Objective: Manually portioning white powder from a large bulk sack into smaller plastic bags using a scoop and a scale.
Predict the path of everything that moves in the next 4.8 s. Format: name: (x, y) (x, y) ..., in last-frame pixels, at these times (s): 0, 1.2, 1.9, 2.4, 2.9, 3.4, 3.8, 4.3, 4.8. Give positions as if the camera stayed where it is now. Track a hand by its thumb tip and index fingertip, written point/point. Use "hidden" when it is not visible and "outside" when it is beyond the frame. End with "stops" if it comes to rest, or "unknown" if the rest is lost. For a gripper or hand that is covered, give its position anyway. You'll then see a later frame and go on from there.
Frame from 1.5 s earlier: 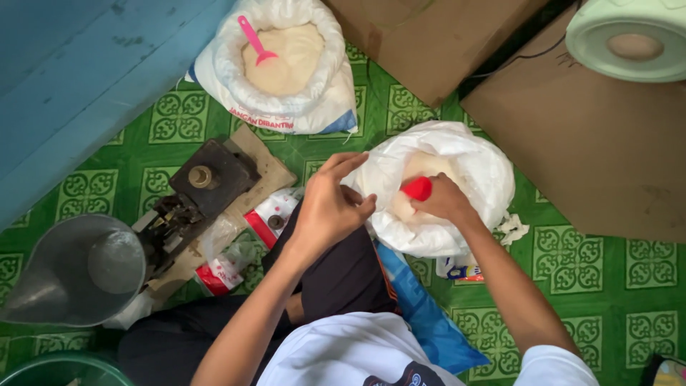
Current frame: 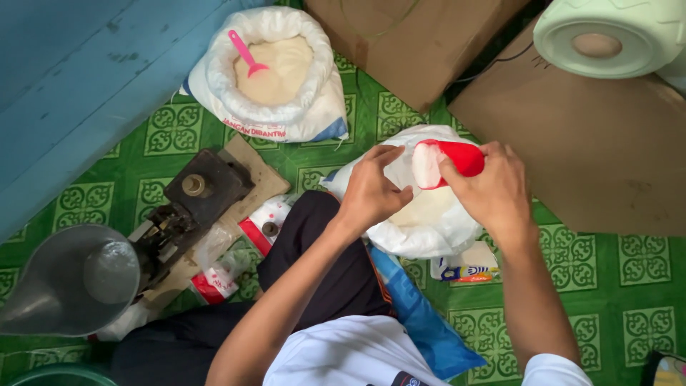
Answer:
red plastic scoop: (446, 163) (416, 154) (430, 151) (428, 187) (404, 190) (421, 193) (445, 184) (451, 162) (444, 164)
small clear plastic bag: (403, 174) (385, 169) (391, 172) (388, 176) (382, 176) (391, 173) (404, 173) (410, 174) (405, 171)
left hand: (405, 190)/(399, 153) (384, 178)/(390, 149) (391, 190)/(381, 151) (378, 193)/(370, 152) (377, 194)/(368, 154) (387, 191)/(380, 150) (397, 192)/(390, 151) (409, 192)/(402, 151) (416, 188)/(407, 149)
right hand: (443, 160)/(477, 157) (395, 173)/(447, 147) (424, 148)/(467, 146) (418, 201)/(445, 185) (396, 205)/(416, 182) (407, 198)/(426, 196) (461, 181)/(465, 182) (468, 154)/(479, 159) (444, 161)/(476, 159)

